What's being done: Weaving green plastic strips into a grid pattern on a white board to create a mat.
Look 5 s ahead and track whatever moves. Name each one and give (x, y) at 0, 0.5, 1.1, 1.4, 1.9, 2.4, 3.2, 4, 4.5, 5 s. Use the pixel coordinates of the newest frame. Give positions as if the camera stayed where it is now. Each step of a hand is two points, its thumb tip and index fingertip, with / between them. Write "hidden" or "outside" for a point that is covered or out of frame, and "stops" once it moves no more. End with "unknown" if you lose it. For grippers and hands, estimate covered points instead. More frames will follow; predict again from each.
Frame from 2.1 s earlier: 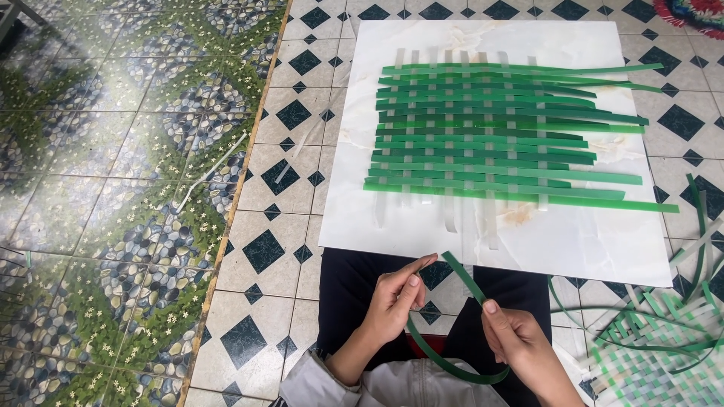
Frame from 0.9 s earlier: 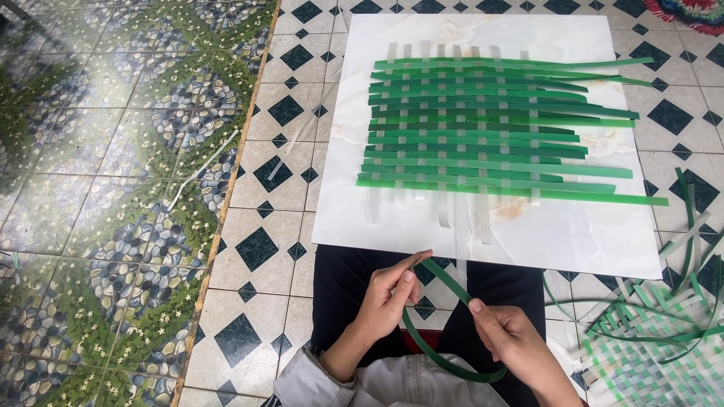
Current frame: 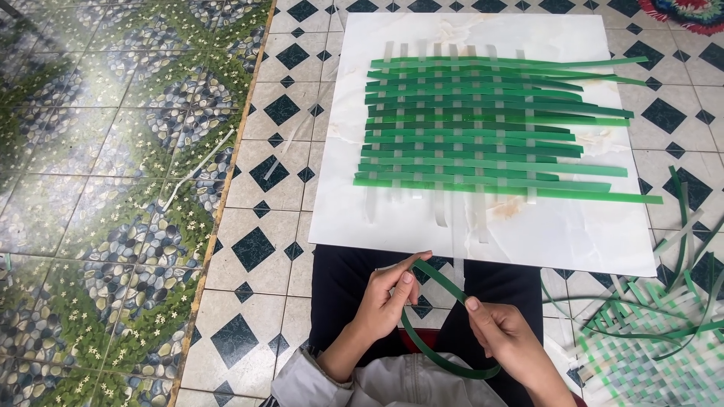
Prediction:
dark green plastic strip: (475, 374) (476, 374) (477, 381) (481, 383) (481, 380) (484, 386) stops
left hand: (411, 275)/(430, 253) (413, 278)/(430, 257) (414, 280)/(435, 258) (417, 281)/(437, 260) (414, 278)/(433, 260) (418, 279)/(438, 260) (414, 275)/(429, 253) (420, 286)/(436, 262) (416, 283)/(432, 260) (427, 285)/(431, 260)
right hand: (469, 301)/(490, 345) (472, 298)/(491, 344) (446, 322)/(482, 348) (451, 323)/(488, 348) (476, 301)/(499, 347) (467, 309)/(494, 349) (475, 304)/(497, 352) (465, 309)/(491, 350) stops

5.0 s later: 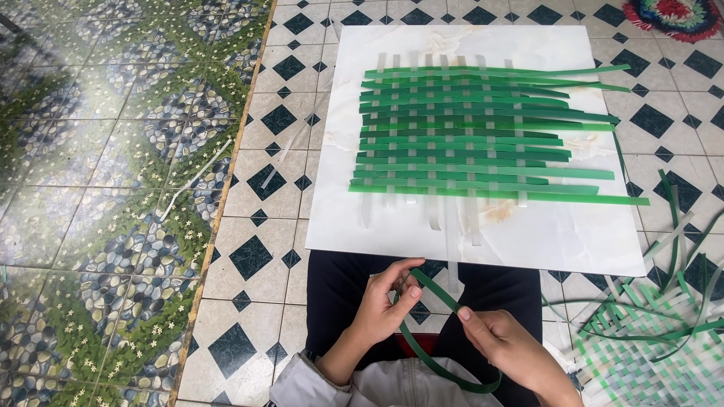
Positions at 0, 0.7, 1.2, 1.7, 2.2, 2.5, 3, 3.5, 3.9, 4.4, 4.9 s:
dark green plastic strip: (477, 388) (476, 389) (476, 385) (475, 382) (469, 377) (467, 375) (470, 381) (471, 380) (474, 383) stops
left hand: (420, 287)/(425, 263) (416, 290)/(427, 265) (408, 282)/(417, 261) (398, 271)/(413, 276) (400, 286)/(408, 244) (377, 285)/(396, 237) (384, 295)/(404, 242) (386, 288)/(414, 248) (395, 283)/(414, 305) (395, 281)/(420, 274) (403, 287)/(426, 274)
right hand: (461, 310)/(484, 348) (453, 316)/(475, 352) (452, 318)/(471, 348) (451, 311)/(454, 317) (444, 313)/(430, 292) (458, 304)/(445, 286) (445, 311)/(431, 294) (448, 309)/(436, 294) (453, 309)/(442, 291) (447, 315)/(435, 297) (448, 315)/(436, 295)

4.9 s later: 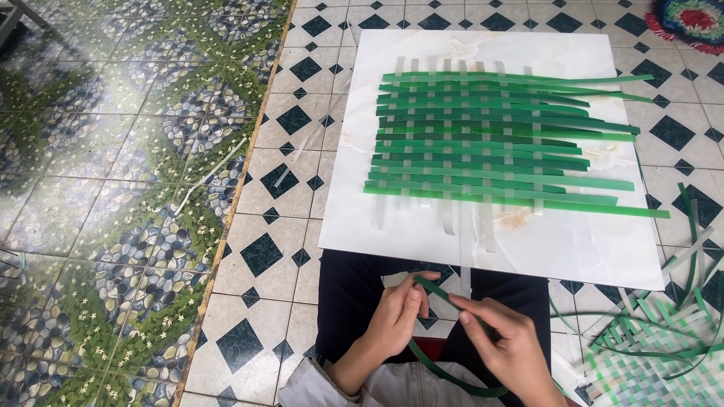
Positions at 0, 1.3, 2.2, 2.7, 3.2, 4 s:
dark green plastic strip: (483, 392) (482, 392) (485, 394) (487, 395) (525, 349) (518, 303)
left hand: (417, 289)/(439, 277) (411, 290)/(434, 298) (412, 287)/(440, 283) (400, 279)/(429, 279) (373, 254)/(387, 258) (325, 247)/(339, 249)
right hand: (462, 318)/(450, 298) (457, 327)/(448, 296) (452, 329)/(443, 299) (454, 330)/(444, 303) (621, 294)/(589, 289) (631, 293)/(602, 275)

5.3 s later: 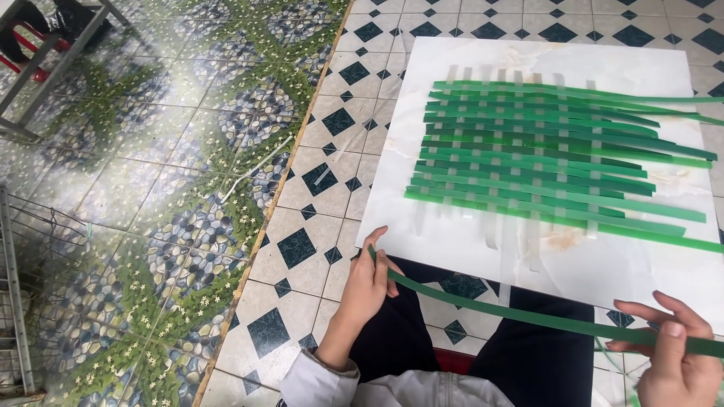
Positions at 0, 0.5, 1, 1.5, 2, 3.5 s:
dark green plastic strip: (543, 320) (528, 303) (525, 302) (532, 237) (526, 224) (520, 218)
left hand: (382, 252)/(387, 229) (363, 240)/(367, 225) (365, 240)/(370, 223) (383, 182)/(398, 183) (406, 186)/(412, 189) (427, 190)/(440, 185)
right hand: (675, 321)/(658, 299) (719, 332)/(699, 309) (717, 338)/(693, 316) (715, 280)/(699, 276) (656, 247)/(627, 256) (553, 223)/(551, 209)

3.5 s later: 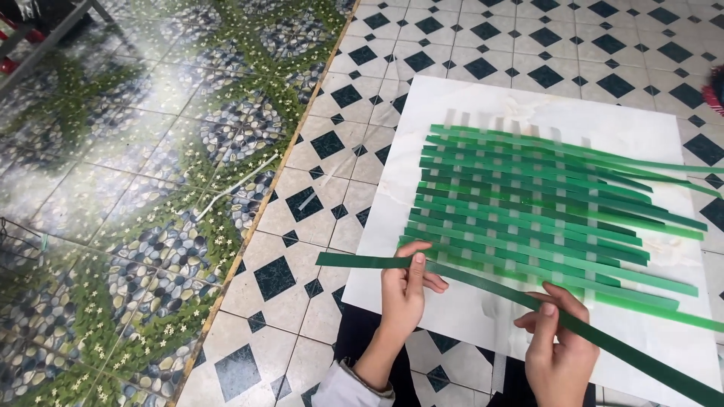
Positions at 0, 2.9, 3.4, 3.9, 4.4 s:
dark green plastic strip: (518, 297) (432, 284) (465, 287) (512, 297) (548, 289)
left hand: (421, 257)/(434, 249) (462, 271)/(474, 280) (453, 261)/(468, 261) (456, 266)/(465, 267) (438, 249)/(457, 259)

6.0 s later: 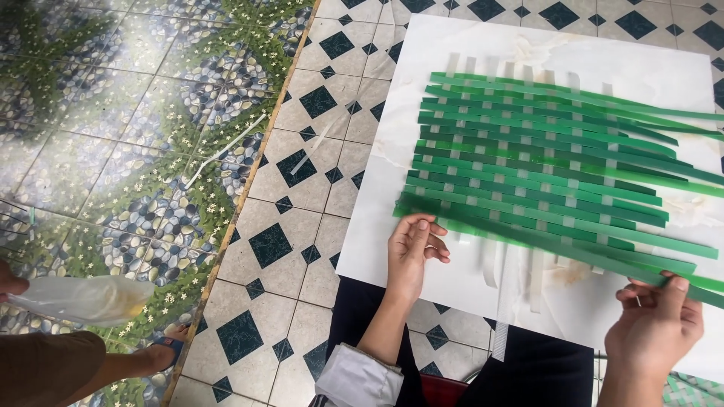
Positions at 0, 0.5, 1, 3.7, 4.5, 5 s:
dark green plastic strip: (583, 256) (578, 247) (578, 247) (574, 230) (543, 181) (588, 166)
left hand: (425, 223)/(433, 222) (407, 231)/(419, 232) (393, 223)/(396, 207) (416, 228)/(410, 209) (417, 232)/(418, 208) (419, 218)/(420, 199)
right hand: (681, 282)/(661, 282) (700, 288)/(684, 282) (696, 301)/(678, 290) (694, 276)/(684, 281) (623, 214)/(610, 216) (694, 226)/(668, 219)

